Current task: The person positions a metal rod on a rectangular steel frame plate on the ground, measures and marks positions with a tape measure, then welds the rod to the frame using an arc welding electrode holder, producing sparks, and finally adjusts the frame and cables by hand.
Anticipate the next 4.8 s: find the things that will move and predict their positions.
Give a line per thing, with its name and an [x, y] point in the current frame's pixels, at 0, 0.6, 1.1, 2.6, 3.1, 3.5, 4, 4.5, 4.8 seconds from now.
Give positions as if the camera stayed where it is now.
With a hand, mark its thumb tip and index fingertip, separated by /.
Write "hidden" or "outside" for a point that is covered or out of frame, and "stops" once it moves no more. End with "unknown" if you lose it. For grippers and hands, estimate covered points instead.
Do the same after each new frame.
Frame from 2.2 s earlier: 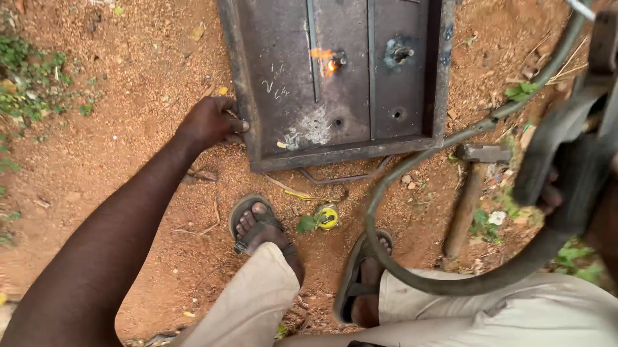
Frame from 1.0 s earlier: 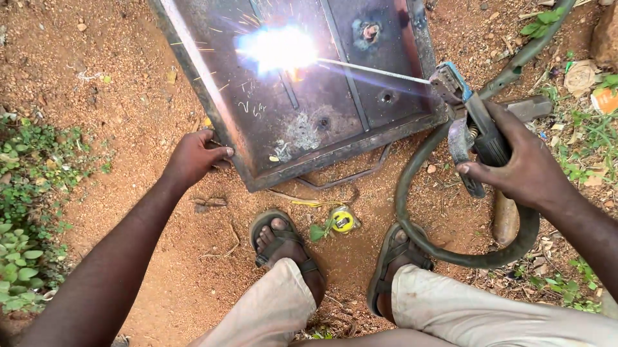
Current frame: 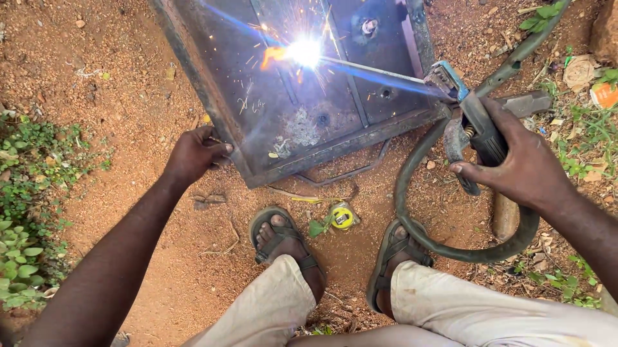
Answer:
welding electrode holder with rod and cable: [472, 119] [477, 113] [466, 121] [478, 127] [421, 175] [402, 177] [419, 159] [408, 171] [397, 173]
rectangular steel frame plate with handle: [304, 72] [301, 63] stops
right hand: [456, 172]/[488, 98] [456, 167]/[496, 97] [446, 175]/[479, 103] [444, 186]/[483, 114] [444, 212]/[433, 160] [431, 212]/[411, 160] [442, 202]/[431, 153] [434, 210]/[424, 158] [427, 211]/[413, 161]

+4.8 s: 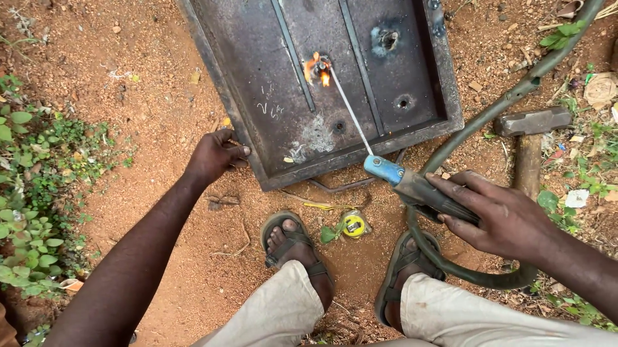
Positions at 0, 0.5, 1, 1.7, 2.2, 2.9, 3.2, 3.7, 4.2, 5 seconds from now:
welding electrode holder with rod and cable: [416, 187] [417, 191] [417, 189] [412, 192] [409, 193] [410, 195] [408, 194] [407, 200] [409, 193] [409, 203]
right hand: [447, 227]/[433, 176] [443, 231]/[421, 175] [443, 229]/[427, 178] [441, 229]/[420, 178] [439, 229]/[416, 178] [442, 231]/[418, 182] [440, 229]/[415, 181] [442, 232]/[414, 188] stops

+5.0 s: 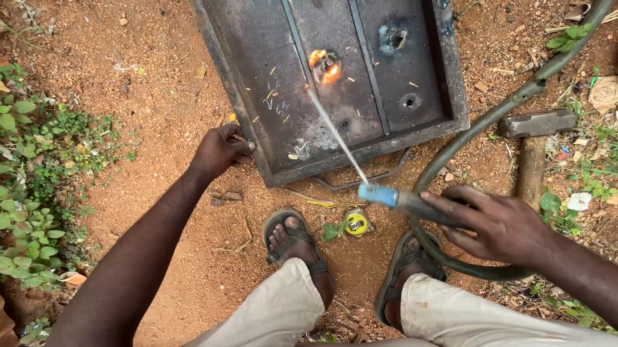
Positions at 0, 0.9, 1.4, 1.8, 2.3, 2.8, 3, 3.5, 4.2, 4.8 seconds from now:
welding electrode holder with rod and cable: [411, 203] [611, 133] outside [607, 16] outside [525, 3] [526, 5] outside outside outside
rectangular steel frame plate with handle: [328, 71] [324, 50] [346, 40] stops
left hand: [250, 145]/[244, 134] [249, 138]/[249, 138] [214, 82]/[194, 45] [253, 102]/[212, 34] [253, 110]/[207, 49] stops
right hand: [447, 232]/[420, 186] [591, 160]/[609, 116] [617, 90]/outside unknown

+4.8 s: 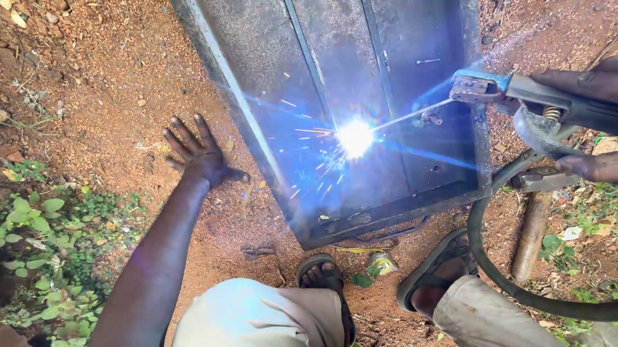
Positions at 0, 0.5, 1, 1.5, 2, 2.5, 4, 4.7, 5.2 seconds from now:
welding electrode holder with rod and cable: [536, 99] [527, 179] [520, 239] [465, 261] [459, 243] [456, 236] [455, 231] [451, 229] [454, 224]
rectangular steel frame plate with handle: [348, 108] [348, 108] [348, 108] [348, 108] [355, 124] [350, 124] stops
left hand: [249, 176]/[194, 117] [247, 177]/[194, 115] [243, 175]/[189, 114] [218, 153]/[190, 120] [245, 175]/[244, 168] [243, 184]/[245, 176] [243, 184]/[240, 174] stops

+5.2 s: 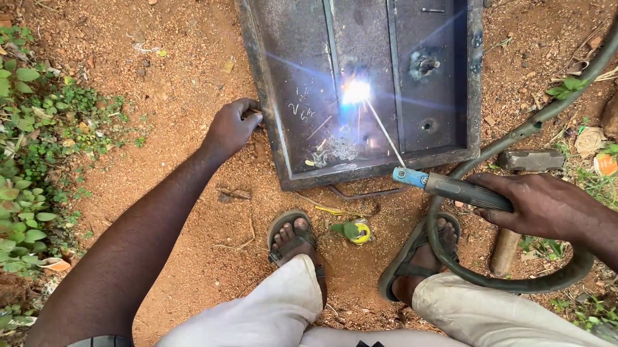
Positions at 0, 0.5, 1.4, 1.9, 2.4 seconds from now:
welding electrode holder with rod and cable: [447, 187] [515, 198] outside outside outside
rectangular steel frame plate with handle: [364, 83] [363, 77] [376, 27] outside outside
left hand: [257, 115]/[258, 110] [263, 118]/[261, 103] [396, 209]/[402, 191] [420, 177]/[406, 171] [418, 177]/[397, 182]

